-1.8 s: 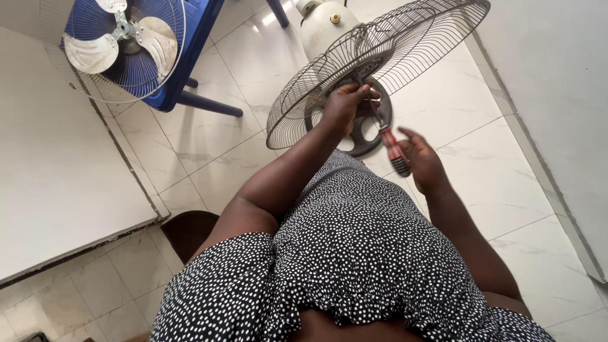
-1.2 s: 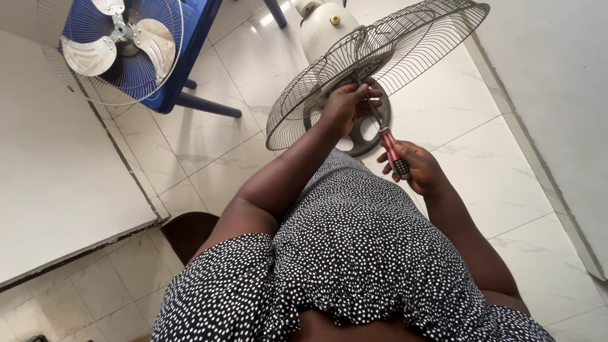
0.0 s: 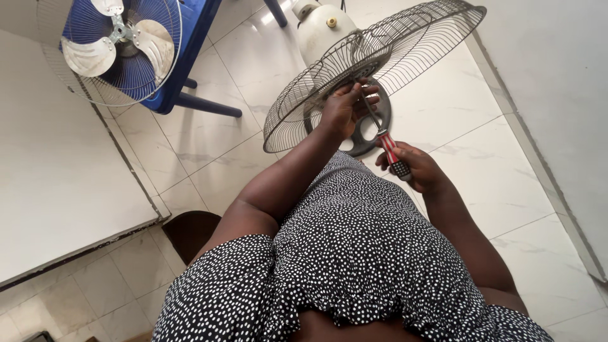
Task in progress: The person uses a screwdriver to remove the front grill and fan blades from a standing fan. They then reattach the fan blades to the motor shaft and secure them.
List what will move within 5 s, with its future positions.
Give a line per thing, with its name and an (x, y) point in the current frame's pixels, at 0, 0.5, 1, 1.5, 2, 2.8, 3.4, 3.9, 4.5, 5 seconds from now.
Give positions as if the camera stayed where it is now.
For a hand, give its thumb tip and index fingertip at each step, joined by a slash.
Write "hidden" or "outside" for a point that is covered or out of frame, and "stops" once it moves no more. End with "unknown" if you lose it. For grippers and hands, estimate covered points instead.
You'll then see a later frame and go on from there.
red and black screwdriver: (386, 140) (387, 138) (394, 133) (387, 135) (390, 134) (382, 142) (396, 136) (430, 152) (406, 136) (455, 107)
left hand: (357, 85)/(367, 81) (358, 85)/(364, 85) (353, 77)/(363, 77) (362, 82)/(369, 83) (354, 79)/(364, 79) (353, 77)/(368, 77) (360, 83)/(367, 83) (359, 102)/(366, 98) (368, 121)/(376, 122) (389, 99)/(395, 101)
right hand: (396, 150)/(379, 145) (390, 158)/(393, 135) (393, 153)/(407, 132) (386, 158)/(397, 139) (389, 156)/(399, 135) (397, 148)/(380, 149) (394, 158)/(404, 142) (409, 169)/(416, 161) (380, 143)/(386, 132) (431, 116)/(436, 107)

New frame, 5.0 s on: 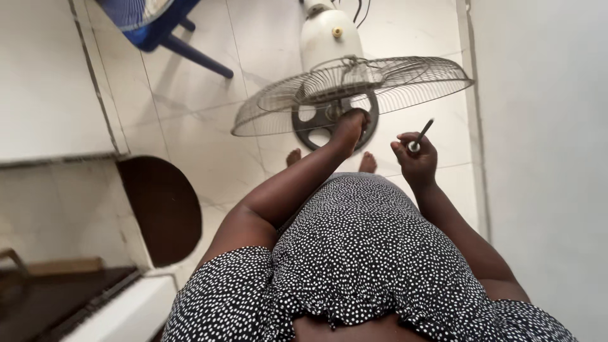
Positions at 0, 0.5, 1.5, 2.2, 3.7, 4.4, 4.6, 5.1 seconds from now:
red and black screwdriver: (415, 144) (532, 118) (533, 89) (541, 67) (526, 78) (541, 83) (487, 131) (459, 137)
black wire rear fan grill: (351, 91) (374, 100) (376, 107) (384, 101) (375, 101) (379, 96) stops
left hand: (364, 115)/(370, 119) (398, 97)/(392, 97) (387, 95)/(384, 95) (391, 88)/(393, 100) (392, 94)/(388, 91) (402, 130)/(405, 138) (420, 135)/(427, 143) (436, 136)/(438, 145)
right hand: (393, 145)/(400, 139) (502, 116)/(527, 96) (494, 85)/(514, 84) (504, 72)/(521, 71) (493, 81)/(509, 79) (505, 85)/(526, 72) (459, 134)/(468, 122) (440, 149)/(439, 140)

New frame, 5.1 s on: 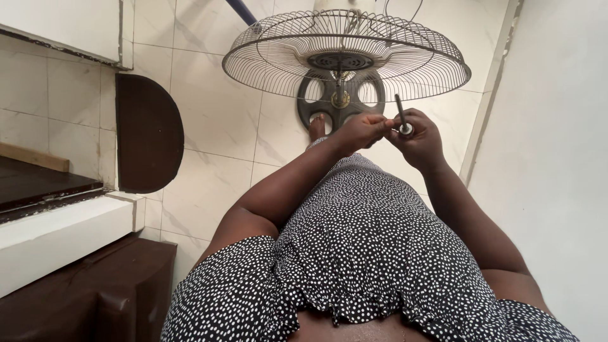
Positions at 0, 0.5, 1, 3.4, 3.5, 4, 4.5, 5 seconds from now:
red and black screwdriver: (405, 125) (495, 109) (492, 82) hidden hidden (515, 4) (494, 20) (494, 30)
black wire rear fan grill: (345, 57) (345, 57) (347, 61) (362, 23) (363, 23) (358, 27) (346, 26) (354, 38)
standing fan with white motor and black base: (344, 15) (344, 15) (344, 14) (359, 11) (361, 12) (355, 14) (343, 12) (346, 17)
left hand: (389, 122)/(391, 134) (329, 91)/(337, 96) (346, 80)/(340, 90) (351, 53)/(349, 59) (353, 55)/(350, 61) (348, 58)/(345, 64) (337, 59)/(336, 64) (345, 70)/(342, 73)
right hand: (384, 132)/(387, 123) (465, 98)/(483, 89) (463, 73)/(477, 79) outside outside/(521, 12) (490, 16)/(496, 23) (468, 26)/(478, 34) (470, 30)/(486, 30)

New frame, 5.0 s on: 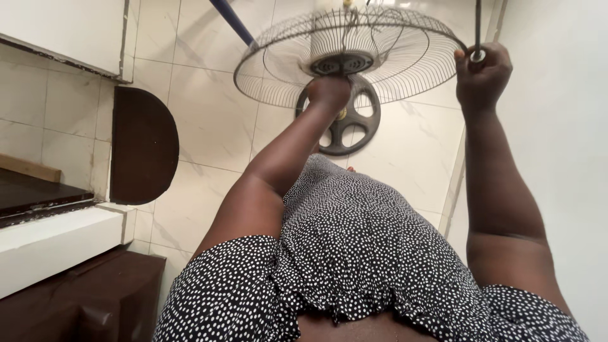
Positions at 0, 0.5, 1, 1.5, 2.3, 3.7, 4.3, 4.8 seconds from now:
red and black screwdriver: (478, 53) (456, 66) (468, 66) (479, 55) (480, 67) (398, 133) (379, 142) (394, 148)
black wire rear fan grill: (349, 57) (339, 65) (343, 70) (353, 62) (357, 81) (340, 62) stops
standing fan with white motor and black base: (341, 38) (332, 40) (332, 42) (348, 48) (334, 37) (326, 42) stops
left hand: (340, 87)/(337, 90) (334, 96)/(332, 98) (364, 112)/(355, 93) (371, 37)/(347, 29) (349, 70)/(328, 77) (372, 120)/(371, 134) (353, 120)/(351, 137) (338, 73)/(340, 88)
right hand: (456, 52)/(470, 53) (441, 50)/(454, 61) (448, 58)/(460, 63) (452, 50)/(465, 54) (449, 60)/(462, 70) (374, 135)/(379, 127) (360, 142)/(364, 139) (373, 147)/(378, 144)

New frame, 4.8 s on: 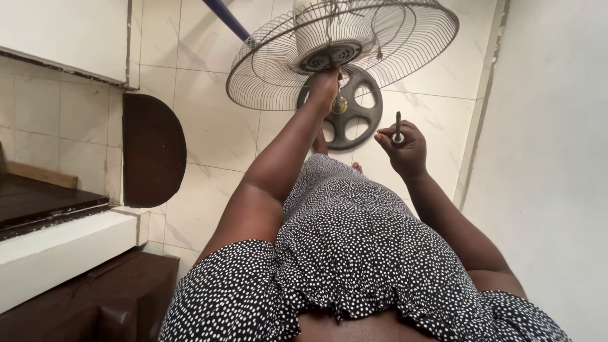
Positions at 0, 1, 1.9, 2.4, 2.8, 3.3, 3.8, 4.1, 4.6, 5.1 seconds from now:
red and black screwdriver: (398, 136) (377, 11) outside outside outside outside outside stops
black wire rear fan grill: (340, 51) outside outside outside outside outside stops
standing fan with white motor and black base: (326, 30) outside outside outside outside outside outside stops
left hand: (337, 63)/(340, 78) (320, 2)/(322, 18) outside outside/(307, 1) outside/(303, 4) outside/(302, 6) stops
right hand: (375, 136)/(381, 133) (357, 15)/(363, 13) outside outside outside outside outside outside stops

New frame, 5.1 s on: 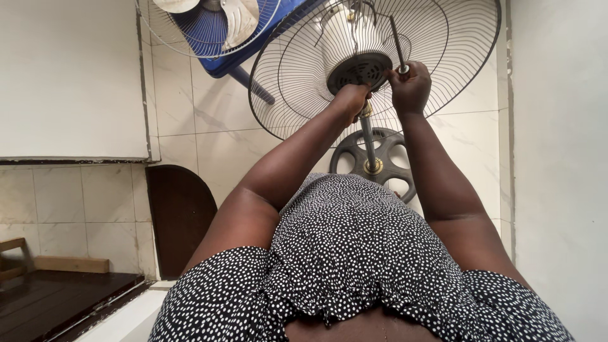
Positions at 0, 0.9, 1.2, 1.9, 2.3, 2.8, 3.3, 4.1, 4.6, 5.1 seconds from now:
red and black screwdriver: (403, 66) (397, 67) (391, 71) (392, 71) (390, 75) (386, 79) (372, 71) (354, 70) (358, 63) (365, 64)
black wire rear fan grill: (372, 56) (372, 57) (367, 58) (366, 58) (366, 59) (366, 62) (368, 59) (373, 59) (379, 59) (385, 60)
left hand: (369, 84)/(371, 98) (367, 84)/(369, 99) (364, 85)/(365, 100) (363, 85)/(364, 100) (362, 86)/(365, 101) (362, 89)/(366, 104) (361, 84)/(366, 99) (362, 93)/(367, 103) (366, 92)/(372, 103) (371, 96)/(376, 106)
right hand: (384, 72)/(400, 77) (382, 70)/(398, 73) (378, 70)/(398, 70) (377, 73)/(396, 70) (378, 73)/(391, 74) (375, 76)/(385, 79) (356, 70)/(366, 71) (353, 67)/(356, 65) (351, 63)/(360, 63) (359, 63)/(368, 65)

